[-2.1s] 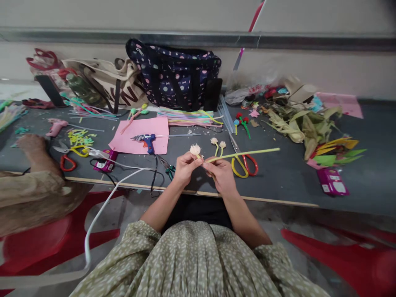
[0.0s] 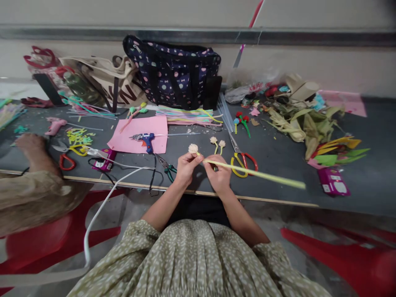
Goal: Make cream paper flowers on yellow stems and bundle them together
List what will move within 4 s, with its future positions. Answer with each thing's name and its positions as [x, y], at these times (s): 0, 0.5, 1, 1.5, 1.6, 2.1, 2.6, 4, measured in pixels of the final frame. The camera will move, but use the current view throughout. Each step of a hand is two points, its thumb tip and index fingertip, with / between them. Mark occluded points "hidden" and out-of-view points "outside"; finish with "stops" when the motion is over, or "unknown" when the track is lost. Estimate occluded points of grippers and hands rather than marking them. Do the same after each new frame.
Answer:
right hand: [206, 162]/[204, 165] [206, 161]/[206, 162] [205, 164]/[201, 163] [203, 163]/[204, 164] [205, 161]/[206, 163] [205, 164]/[202, 163] [204, 162]/[204, 163] [209, 153]/[208, 154]

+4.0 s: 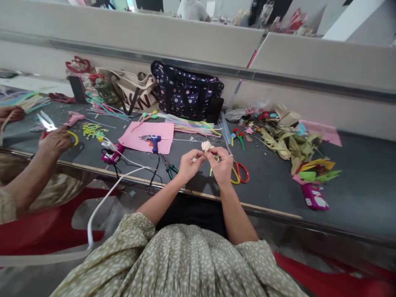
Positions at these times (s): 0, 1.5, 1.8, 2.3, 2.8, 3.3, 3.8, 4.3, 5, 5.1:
cream paper flower with long yellow pipe-cleaner stem: [205, 153] [185, 142] [188, 139] [198, 141] [200, 142] [203, 144] [207, 145] stops
cream paper flower with short yellow stem: hidden [217, 154] [217, 154] [213, 147] [208, 142] [213, 143] [220, 145] [213, 144] [210, 141] [211, 141]
left hand: [206, 157]/[205, 159] [186, 140]/[186, 142] [190, 141]/[189, 141] [199, 142]/[199, 143] [201, 143]/[200, 144] [204, 145]/[202, 148] [209, 146]/[207, 149] [211, 144]/[209, 145] [212, 148]/[211, 146] [212, 148]/[211, 146]
right hand: [209, 152]/[208, 153] [215, 158]/[215, 160] [213, 154]/[214, 157] [214, 144]/[214, 145] [206, 143]/[208, 142] [210, 144]/[213, 145] [218, 145]/[218, 146] [213, 144]/[214, 146] [210, 143]/[210, 143] [211, 144]/[209, 143]

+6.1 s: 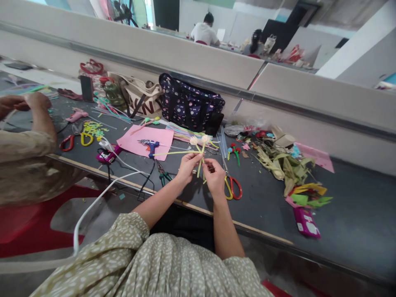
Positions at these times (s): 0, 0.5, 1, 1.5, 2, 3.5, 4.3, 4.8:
cream paper flower with long yellow pipe-cleaner stem: [199, 152] [199, 153] [199, 153] [198, 151] [198, 152] [192, 157] [198, 160] [209, 161]
cream paper flower with short yellow stem: [202, 153] [201, 149] [201, 148] [201, 148] [201, 149] [213, 169] hidden hidden
left hand: [204, 155]/[203, 155] [201, 154]/[201, 154] [201, 154]/[201, 154] [201, 153]/[201, 152] [201, 154]/[201, 153] [192, 161]/[192, 161] [200, 159]/[199, 158] [209, 155]/[208, 155]
right hand: [204, 165]/[203, 161] [203, 169]/[201, 166] [205, 170]/[203, 167] [204, 167]/[202, 165] [206, 167]/[203, 164] [208, 170]/[207, 170] [201, 163]/[199, 163] [214, 161]/[211, 157]

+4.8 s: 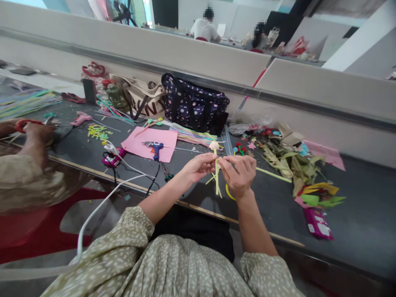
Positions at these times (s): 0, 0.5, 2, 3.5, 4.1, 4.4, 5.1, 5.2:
cream paper flower with long yellow pipe-cleaner stem: [217, 163] [220, 164] [217, 174] [215, 174] [212, 173] [214, 170] [214, 174] [214, 173]
left hand: [217, 157]/[216, 158] [220, 157]/[218, 159] [216, 179]/[215, 180] [214, 176]/[211, 179] [210, 175]/[207, 177] [210, 172]/[208, 176] [215, 177]/[213, 178] [216, 175]/[213, 177]
right hand: [222, 164]/[219, 160] [222, 164]/[219, 160] [222, 170]/[220, 171] [216, 175]/[215, 175] [213, 174]/[212, 175] [214, 169]/[213, 172] [217, 177]/[216, 177] [219, 176]/[218, 175]

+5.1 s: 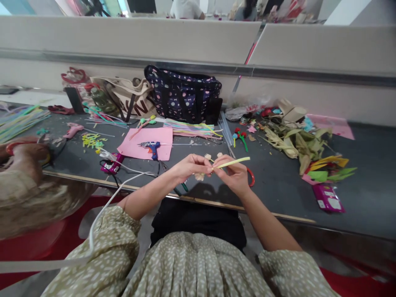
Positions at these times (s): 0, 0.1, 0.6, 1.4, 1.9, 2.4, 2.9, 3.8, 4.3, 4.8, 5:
left hand: [214, 170]/[212, 171] [214, 169]/[212, 170] [213, 165]/[209, 168] [211, 166]/[209, 169] [213, 165]/[209, 167] [211, 163]/[209, 166] [212, 164]/[210, 172] [210, 164]/[207, 169] [211, 169]/[209, 172] [212, 165]/[206, 167] [209, 163]/[206, 167]
right hand: [216, 170]/[214, 169] [217, 168]/[216, 168] [213, 165]/[213, 165] [214, 164]/[212, 165] [214, 166]/[212, 164] [214, 162]/[213, 163] [215, 165]/[212, 165] [213, 162]/[212, 164] [214, 165]/[212, 167] [213, 162]/[212, 164] [213, 160]/[212, 163]

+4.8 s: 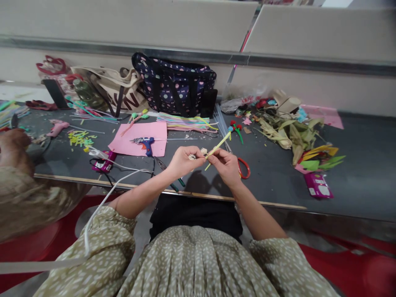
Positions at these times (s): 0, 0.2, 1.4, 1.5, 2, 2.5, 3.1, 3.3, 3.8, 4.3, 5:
cream paper flower with long yellow pipe-cleaner stem: [207, 157] [206, 155] [207, 156] [207, 156] [208, 156] [207, 157] [210, 152] [212, 147] [200, 148] [203, 152] [202, 152]
left hand: [208, 160]/[202, 162] [205, 157]/[202, 162] [207, 159]/[204, 161] [206, 157]/[203, 160] [205, 157]/[204, 161] [207, 160]/[203, 162] [203, 156]/[208, 158] [206, 153]/[207, 147] [201, 149]/[201, 148] [205, 153]/[203, 157] [203, 157]/[203, 156]
right hand: [209, 157]/[208, 158] [209, 155]/[208, 158] [210, 158]/[209, 159] [210, 157]/[209, 157] [210, 156]/[208, 156] [209, 159]/[208, 158] [210, 151]/[208, 154] [214, 150]/[212, 151] [206, 158]/[200, 151] [203, 147]/[203, 151] [203, 146]/[204, 150]

